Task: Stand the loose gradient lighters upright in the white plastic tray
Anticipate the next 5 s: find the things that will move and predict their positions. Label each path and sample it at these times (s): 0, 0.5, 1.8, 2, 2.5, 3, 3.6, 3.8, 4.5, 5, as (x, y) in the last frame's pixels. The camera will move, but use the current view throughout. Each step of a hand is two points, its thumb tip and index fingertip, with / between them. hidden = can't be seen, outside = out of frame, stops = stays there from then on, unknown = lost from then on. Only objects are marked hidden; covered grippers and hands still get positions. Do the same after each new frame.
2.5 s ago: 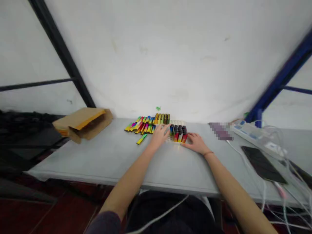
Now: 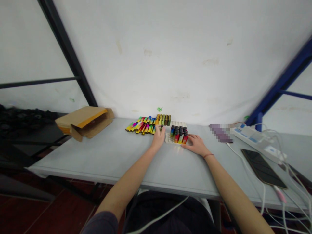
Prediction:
blue-yellow gradient lighter: hidden hidden (155, 131) (156, 132) (159, 135) (160, 129) (160, 131) (160, 132) (161, 131) (171, 135)

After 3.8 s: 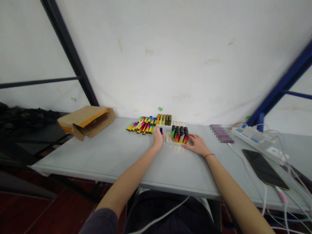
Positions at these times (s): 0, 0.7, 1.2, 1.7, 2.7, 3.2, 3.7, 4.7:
blue-yellow gradient lighter: (161, 131) (162, 130) (172, 134) (172, 136) (173, 135) (173, 135) (173, 135) hidden
green-yellow gradient lighter: hidden hidden hidden hidden (159, 134) (161, 131) (161, 131) (172, 135)
left hand: (158, 127)/(162, 132) (160, 125)/(163, 131) (172, 131)/(174, 130) (171, 132)/(172, 129) (160, 135)/(158, 135) (161, 124)/(163, 131) (160, 125)/(162, 132) (173, 131)/(173, 130)

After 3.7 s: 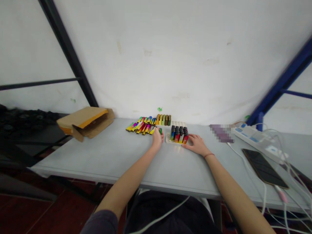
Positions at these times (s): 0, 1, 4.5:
green-yellow gradient lighter: (160, 131) (172, 135) (172, 138)
left hand: (159, 125)/(162, 132) (172, 131)/(173, 130) unknown

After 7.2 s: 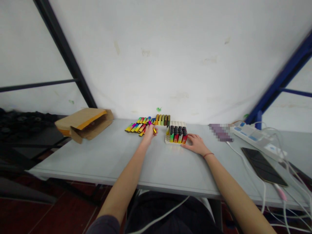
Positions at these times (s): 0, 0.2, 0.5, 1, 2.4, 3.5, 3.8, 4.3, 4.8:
purple-yellow gradient lighter: (152, 127) (152, 126) (154, 125) (155, 126) (158, 132) (170, 133) stops
red-yellow gradient lighter: hidden hidden hidden hidden hidden (153, 133) (153, 133) (154, 130) (160, 134)
left hand: (154, 125)/(154, 126) (156, 122)/(154, 125) (158, 121)/(157, 125) (158, 120)/(156, 125) (157, 127)/(159, 133) (171, 131)/(171, 129) (171, 132)/(171, 130) (156, 130)/(157, 129) (163, 136)/(162, 137)

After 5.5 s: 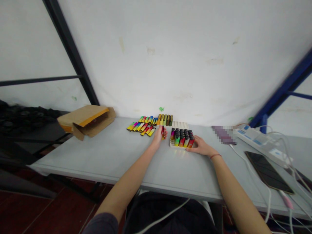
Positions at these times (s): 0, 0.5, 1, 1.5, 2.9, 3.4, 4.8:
red-yellow gradient lighter: (163, 132) (164, 133) (162, 133) (162, 133) (170, 132) (174, 137) (174, 136)
left hand: (162, 122)/(164, 130) (161, 122)/(165, 129) (160, 125)/(162, 134) (160, 129)/(162, 134) (172, 130)/(171, 129) (175, 136)/(174, 132) unknown

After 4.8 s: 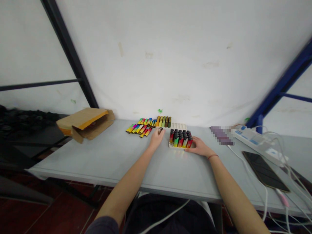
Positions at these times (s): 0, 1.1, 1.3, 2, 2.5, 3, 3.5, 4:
dark yellow gradient lighter: hidden (160, 133) (160, 133) (165, 133) (170, 135) stops
red-yellow gradient lighter: (148, 132) (148, 132) (148, 132) (148, 132) (148, 132) (148, 132) (149, 130) (157, 134)

